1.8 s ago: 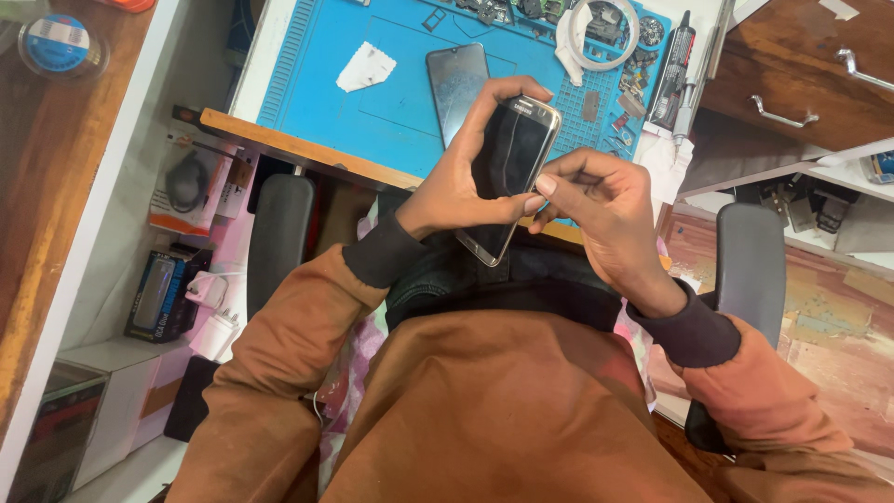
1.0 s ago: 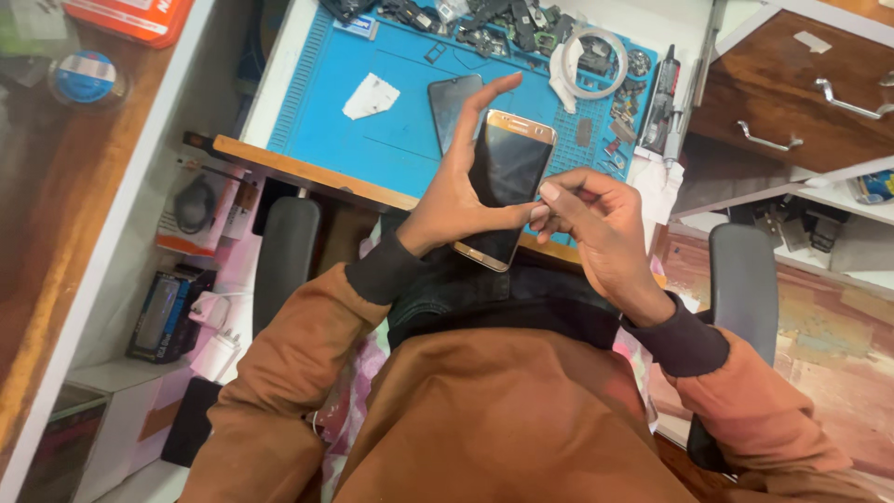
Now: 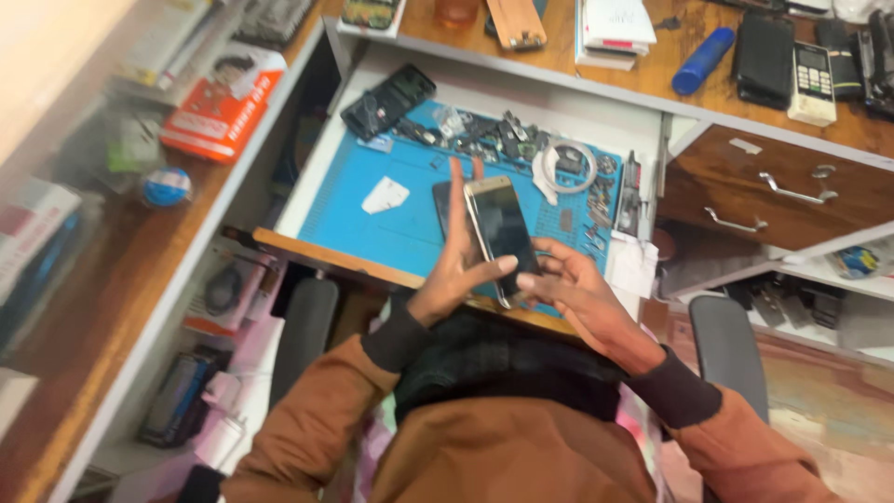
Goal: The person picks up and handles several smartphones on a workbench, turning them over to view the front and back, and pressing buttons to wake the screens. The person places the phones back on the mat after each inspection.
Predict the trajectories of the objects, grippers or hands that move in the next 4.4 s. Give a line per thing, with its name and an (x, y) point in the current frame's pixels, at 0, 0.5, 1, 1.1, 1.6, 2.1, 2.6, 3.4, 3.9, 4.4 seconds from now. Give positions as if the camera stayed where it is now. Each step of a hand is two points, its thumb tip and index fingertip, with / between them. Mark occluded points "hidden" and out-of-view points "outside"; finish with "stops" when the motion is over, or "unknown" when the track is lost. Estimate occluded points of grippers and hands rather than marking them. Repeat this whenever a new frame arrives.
gold smartphone: (500, 238) (565, 192) (522, 226) (525, 232) (533, 235) (529, 235) (562, 195) (509, 248) (512, 250) (527, 225)
left hand: (512, 259)/(452, 159) (524, 259)/(532, 203) (495, 228)/(477, 167) (499, 229)/(490, 176) (492, 218)/(505, 192) (504, 236)/(507, 184) (509, 251)/(491, 168) (490, 231)/(493, 185) (487, 239)/(496, 194) (490, 236)/(495, 179)
right hand: (521, 283)/(514, 243) (549, 244)/(569, 174) (529, 282)/(536, 203) (525, 289)/(527, 213) (533, 291)/(544, 202) (526, 293)/(534, 208) (562, 261)/(565, 176) (516, 295)/(506, 230) (509, 303)/(512, 230) (517, 267)/(556, 207)

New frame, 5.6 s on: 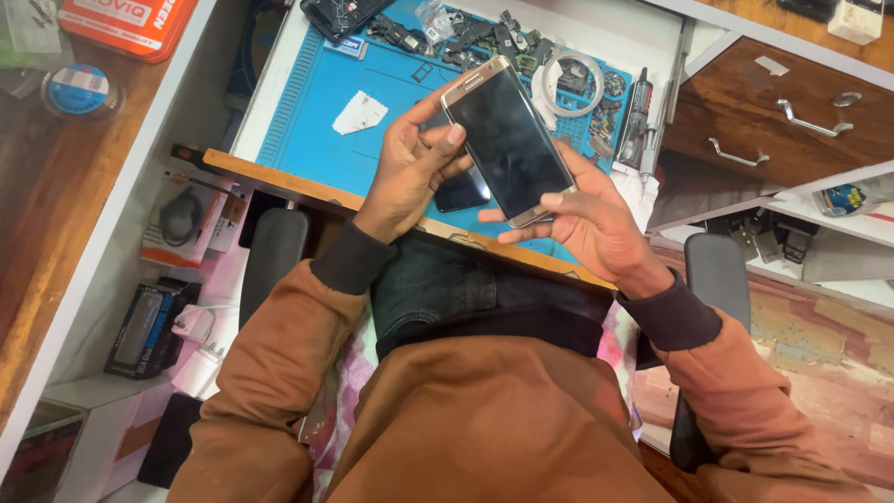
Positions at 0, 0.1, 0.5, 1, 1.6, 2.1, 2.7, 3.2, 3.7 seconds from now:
gold smartphone: (508, 142) (507, 144) (500, 142) (508, 154) (512, 163) (522, 150) (548, 132) (533, 146) (518, 178)
left hand: (464, 132)/(466, 81) (463, 132)/(465, 81) (461, 129)/(464, 80) (471, 139)/(479, 73) (471, 143)/(482, 96) (470, 132)/(490, 110) (460, 119)/(487, 112) (474, 140)/(490, 110) (482, 152)/(492, 87)
right hand: (551, 195)/(524, 132) (543, 208)/(524, 131) (520, 217)/(517, 141) (521, 228)/(512, 147) (524, 242)/(507, 149) (527, 224)/(517, 136) (548, 204)/(536, 123) (542, 221)/(524, 133) (539, 222)/(508, 164)

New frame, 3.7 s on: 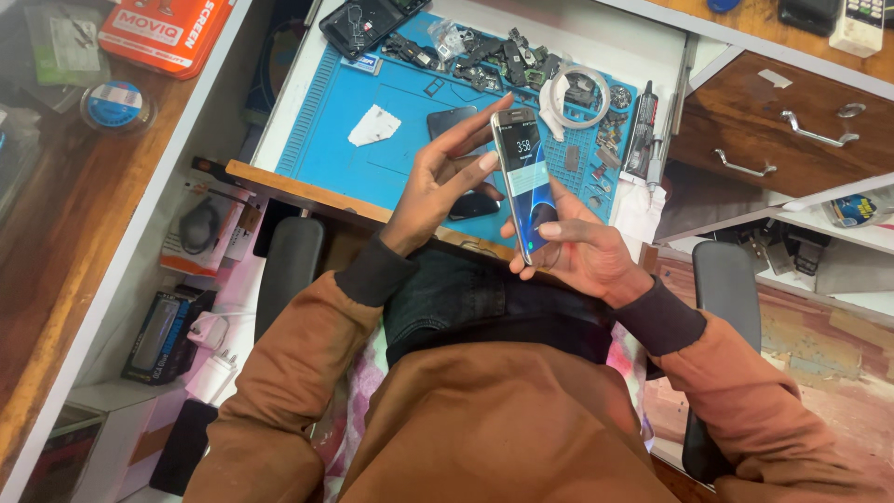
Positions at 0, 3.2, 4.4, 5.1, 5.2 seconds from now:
black smartphone: (462, 162) (462, 162) (480, 185) stops
left hand: (492, 160)/(502, 99) (469, 133)/(484, 126) (466, 130)/(453, 125) (474, 132)/(459, 114) (473, 134)/(458, 113)
right hand: (548, 228)/(516, 173) outside (493, 248)/(509, 166) (488, 250)/(515, 157) (488, 251)/(513, 157)

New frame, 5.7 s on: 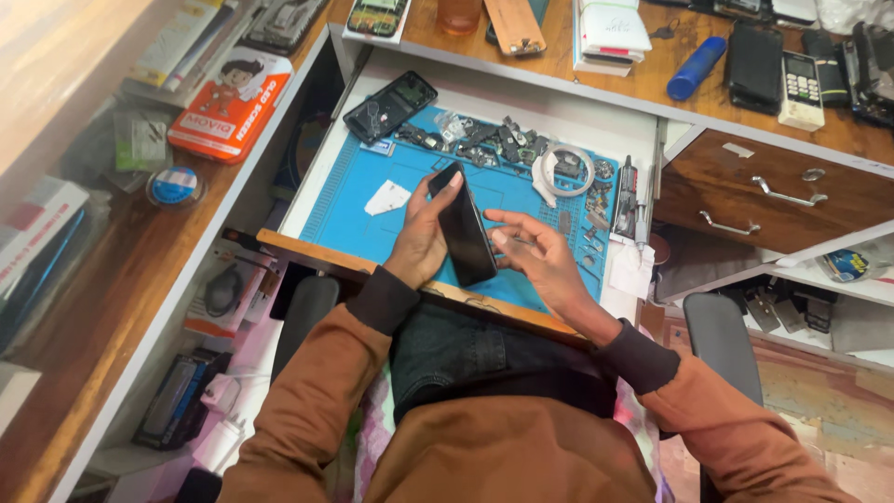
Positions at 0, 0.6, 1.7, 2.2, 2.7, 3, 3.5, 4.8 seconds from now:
black smartphone: (462, 225) (438, 228) (438, 233) (453, 234) (464, 251) stops
left hand: (454, 179)/(453, 172) (415, 186)/(423, 165) (416, 194)/(435, 154) (452, 191)/(456, 168) (474, 212)/(479, 185) stops
right hand: (499, 240)/(487, 216) (451, 298)/(451, 240) (451, 303)/(451, 250) (490, 247)/(473, 239) (498, 238)/(490, 249) stops

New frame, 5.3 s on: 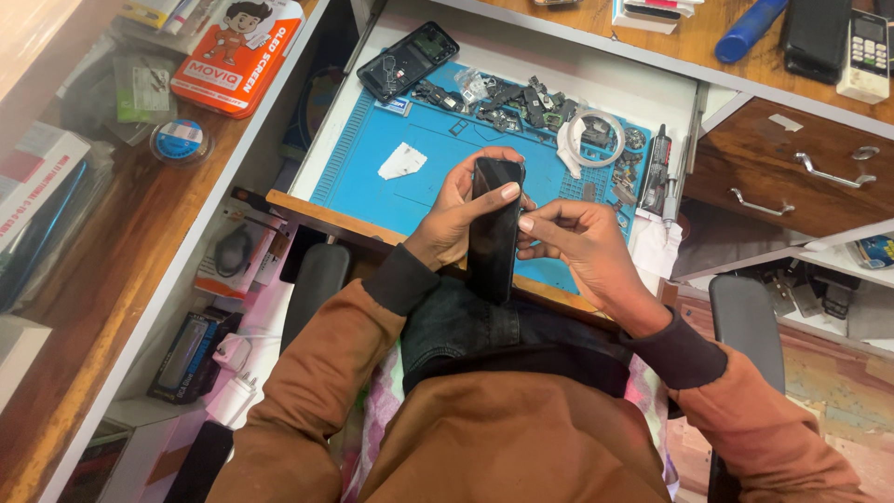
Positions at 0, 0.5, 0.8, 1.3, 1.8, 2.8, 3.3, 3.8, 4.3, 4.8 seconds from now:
black smartphone: (494, 231) (492, 231) (492, 232) (487, 206) (497, 209) (494, 226) (495, 228) (490, 223) (497, 201) (502, 201)
left hand: (513, 189)/(516, 161) (511, 191)/(515, 161) (509, 188)/(513, 159) (490, 162)/(486, 128) (463, 143)/(504, 139) (513, 189)/(523, 153) (514, 191)/(526, 156) (508, 181)/(518, 147) (448, 128)/(510, 133) (469, 147)/(522, 148)
right hand: (530, 223)/(523, 227) (527, 225)/(521, 229) (529, 223)/(519, 227) (509, 238)/(504, 198) (519, 224)/(503, 212) (532, 217)/(513, 221) (530, 221)/(514, 223) (530, 217)/(507, 214) (508, 265)/(512, 189) (543, 210)/(520, 194)

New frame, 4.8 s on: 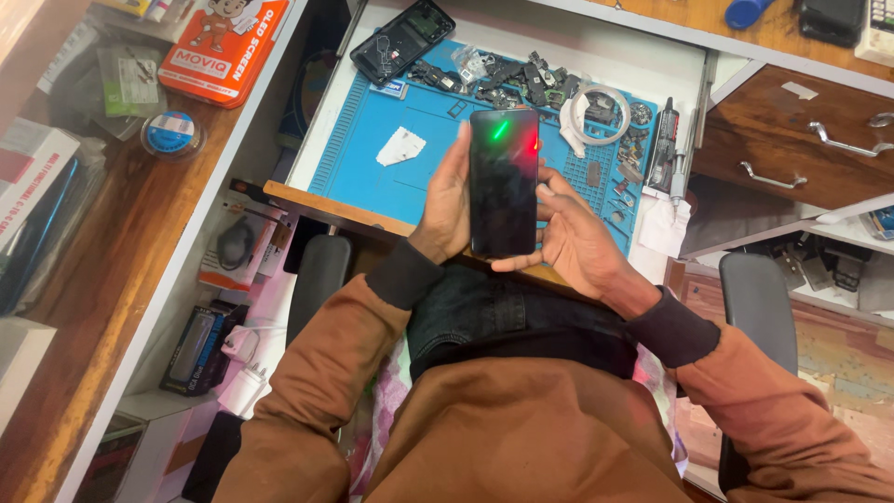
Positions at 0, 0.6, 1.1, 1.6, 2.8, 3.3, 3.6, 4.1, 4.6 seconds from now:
black smartphone: (503, 184) (501, 204) (501, 210) (500, 210) (497, 190) (498, 187) (500, 189) (511, 192) (524, 209)
left hand: (467, 128)/(522, 128) (512, 173)/(535, 123) (513, 182)/(542, 127) (516, 185)/(544, 134) (443, 123)/(521, 131) (449, 120)/(521, 113) (453, 121)/(521, 113) (464, 129)/(531, 128) (493, 150)/(557, 177)
right hand: (546, 192)/(521, 176) (549, 197)/(527, 202) (546, 201)/(527, 209) (543, 205)/(528, 215) (511, 252)/(509, 181) (523, 251)/(512, 178) (519, 245)/(514, 177) (551, 186)/(524, 171) (583, 160)/(526, 190)

